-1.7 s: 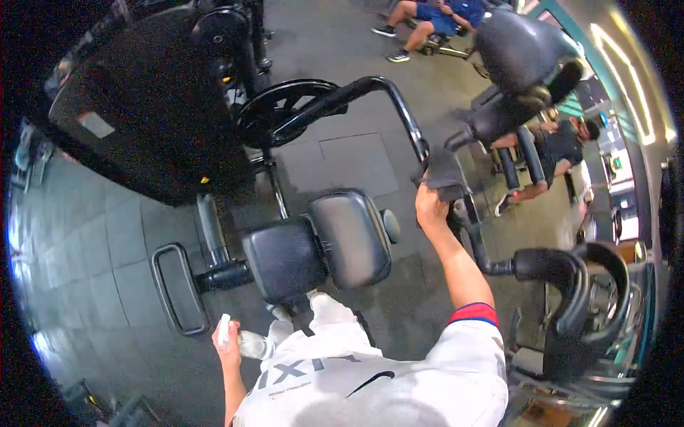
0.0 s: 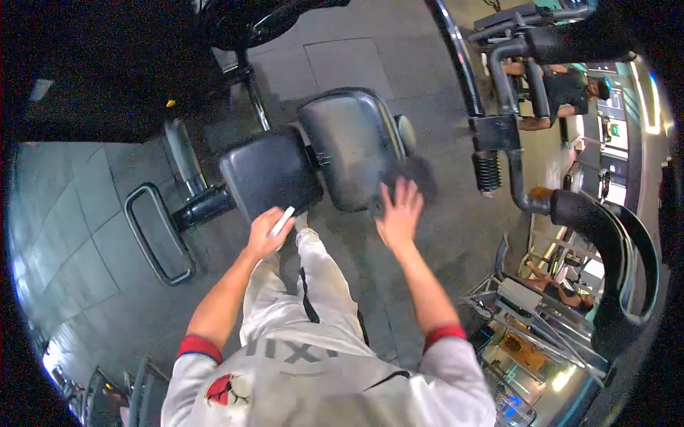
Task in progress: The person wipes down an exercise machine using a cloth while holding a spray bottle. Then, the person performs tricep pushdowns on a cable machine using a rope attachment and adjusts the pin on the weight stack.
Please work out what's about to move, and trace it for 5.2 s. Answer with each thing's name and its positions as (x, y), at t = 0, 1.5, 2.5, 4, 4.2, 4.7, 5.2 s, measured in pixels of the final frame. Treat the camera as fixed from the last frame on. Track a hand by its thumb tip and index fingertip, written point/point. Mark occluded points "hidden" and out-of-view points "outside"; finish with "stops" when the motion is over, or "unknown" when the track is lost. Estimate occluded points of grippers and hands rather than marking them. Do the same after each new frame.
dark gray cloth: (406, 181) (304, 139) (388, 146) (355, 94) (329, 35) outside outside
clear spray bottle with white nozzle: (280, 224) (269, 308) (225, 280) (279, 5) outside (212, 117) (218, 169)
left hand: (294, 222)/(286, 223) (262, 297)/(263, 303) (231, 264)/(229, 269) outside outside (218, 107)/(213, 112) (214, 157)/(213, 167)
right hand: (380, 217)/(396, 190) (311, 168)/(308, 158) (383, 143)/(402, 123) (376, 95)/(390, 100) (362, 46)/(358, 53) outside outside

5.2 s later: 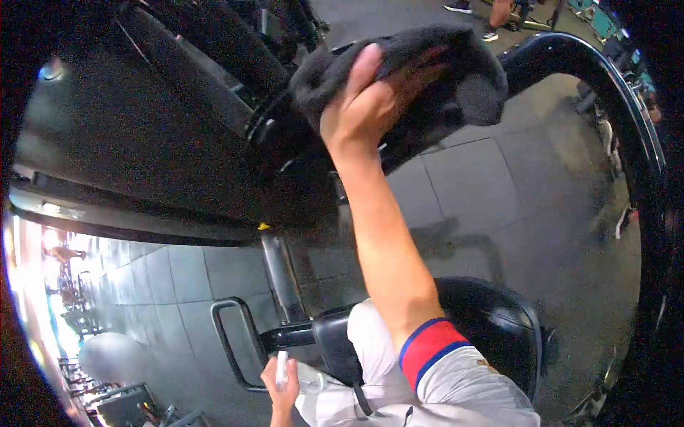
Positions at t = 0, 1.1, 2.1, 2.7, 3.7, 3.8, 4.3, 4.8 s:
dark gray cloth: (411, 75) (456, 124) (327, 188) (289, 188) (265, 136) (210, 169) (160, 73) hidden
clear spray bottle with white nozzle: (296, 375) (304, 343) (293, 350) (283, 349) (286, 353) (288, 355) (278, 351) (203, 360)
left hand: (291, 360)/(290, 368) (291, 328)/(294, 332) (290, 337)/(290, 340) (284, 339)/(285, 341) (285, 340)/(283, 343) (286, 341)/(287, 346) (272, 334)/(274, 339) (196, 345)/(203, 351)
right hand: (335, 70)/(354, 64) (464, 129)/(450, 113) (319, 212)/(329, 202) (295, 211)/(283, 198) (248, 109)/(266, 85) (205, 129)/(216, 115) outside unknown

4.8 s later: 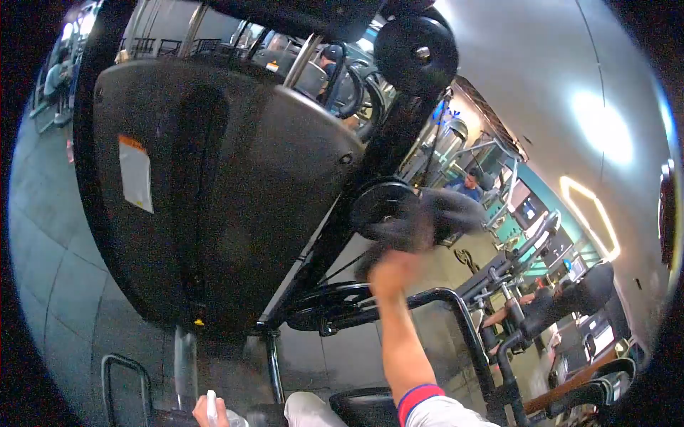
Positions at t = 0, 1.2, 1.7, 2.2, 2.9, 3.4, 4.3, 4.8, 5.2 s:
dark gray cloth: (427, 222) (448, 94) (516, 174) (317, 272) (276, 319) (297, 322) (396, 310) (260, 347) outside
clear spray bottle with white nozzle: (221, 414) outside outside (235, 403) (256, 424) (252, 424) (279, 409) outside hidden
left hand: (220, 400)/(218, 407) outside outside (232, 394)/(230, 396) (260, 417)/(258, 417) (258, 419)/(256, 417) (279, 404)/(276, 405) outside unknown
right hand: (377, 231)/(406, 219) (417, 88)/(439, 61) (532, 160)/(525, 154) (323, 299)/(315, 277) (285, 339)/(278, 327) (304, 334)/(306, 332) (373, 310)/(381, 307) (267, 354)/(272, 353) outside

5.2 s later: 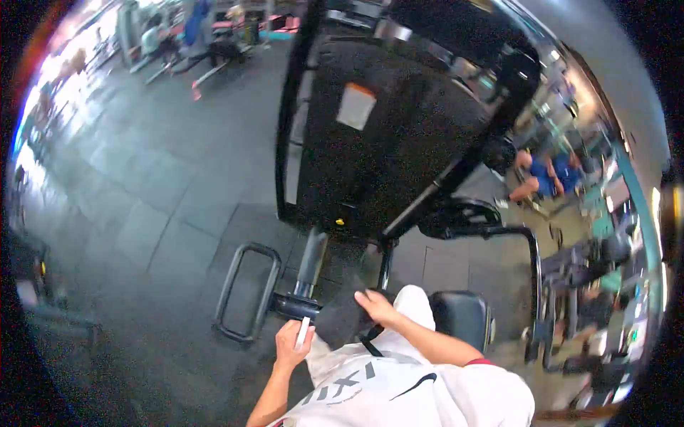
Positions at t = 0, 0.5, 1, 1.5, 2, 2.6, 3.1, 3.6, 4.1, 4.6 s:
dark gray cloth: (344, 315) (364, 343) outside (421, 374) (432, 337) hidden hidden hidden hidden hidden
clear spray bottle with white nozzle: (305, 334) (355, 388) outside (410, 373) (412, 338) hidden hidden hidden hidden hidden
left hand: (314, 328)/(309, 328) (349, 367)/(360, 349) outside/(425, 424) (409, 370)/(425, 364) (429, 328)/(441, 324) outside outside unknown
right hand: (358, 295)/(354, 296) (384, 379)/(391, 353) outside (419, 410)/(432, 405) outside outside unknown

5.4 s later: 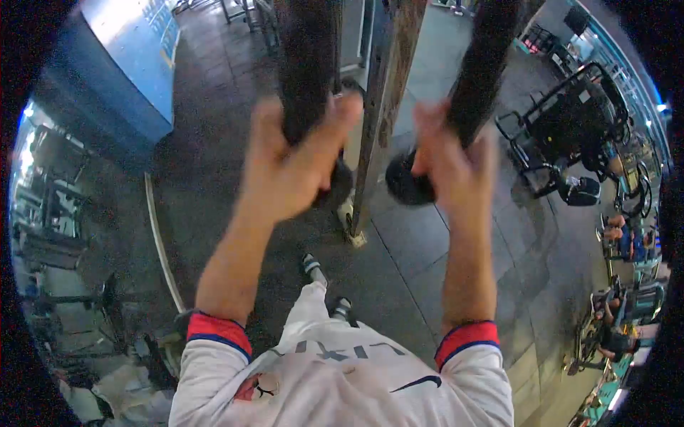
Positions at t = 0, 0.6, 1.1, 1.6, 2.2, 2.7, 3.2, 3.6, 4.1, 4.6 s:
black tricep rope attachment: (385, 75) (353, 223) (417, 166) (356, 245) (380, 247) (415, 200) (337, 269) (410, 214) (369, 241) (344, 263)
left hand: (337, 109)/(344, 123) (335, 247)/(331, 251) (344, 212)/(347, 199) (325, 258)/(324, 251) (334, 259)/(334, 248) (343, 224)/(343, 213) (304, 270)/(301, 270) (344, 229)/(345, 221) (329, 248)/(329, 244) (309, 258)/(307, 258)
right hand: (418, 109)/(414, 122) (355, 239)/(363, 247) (373, 201)/(375, 195) (358, 257)/(360, 251) (361, 267)/(365, 262) (372, 224)/(372, 221) (361, 281)/(364, 275) (372, 234)/(374, 230) (357, 256)/(360, 253) (364, 275)/(369, 268)

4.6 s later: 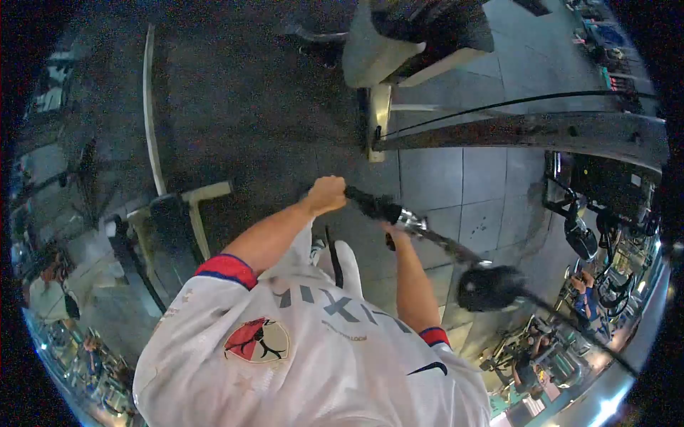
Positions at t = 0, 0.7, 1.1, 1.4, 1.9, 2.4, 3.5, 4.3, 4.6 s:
black tricep rope attachment: (372, 206) (421, 178) (344, 204) (385, 170) (410, 113) (343, 187) (339, 196) (384, 260) (335, 147)
left hand: (342, 196)/(337, 194) (398, 185)/(395, 172) (311, 204)/(304, 198) (368, 187)/(361, 179) (417, 185)/(410, 193) (322, 193)/(317, 187) (308, 200)/(302, 195) (370, 212)/(358, 191) (338, 182)/(333, 175)
right hand: (381, 216)/(387, 209) (408, 190)/(411, 184) (364, 223)/(371, 221) (382, 182)/(391, 176) (436, 218)/(437, 207) (378, 214)/(379, 212) (377, 217)/(379, 217) (422, 282)/(425, 258) (385, 208)/(388, 206)

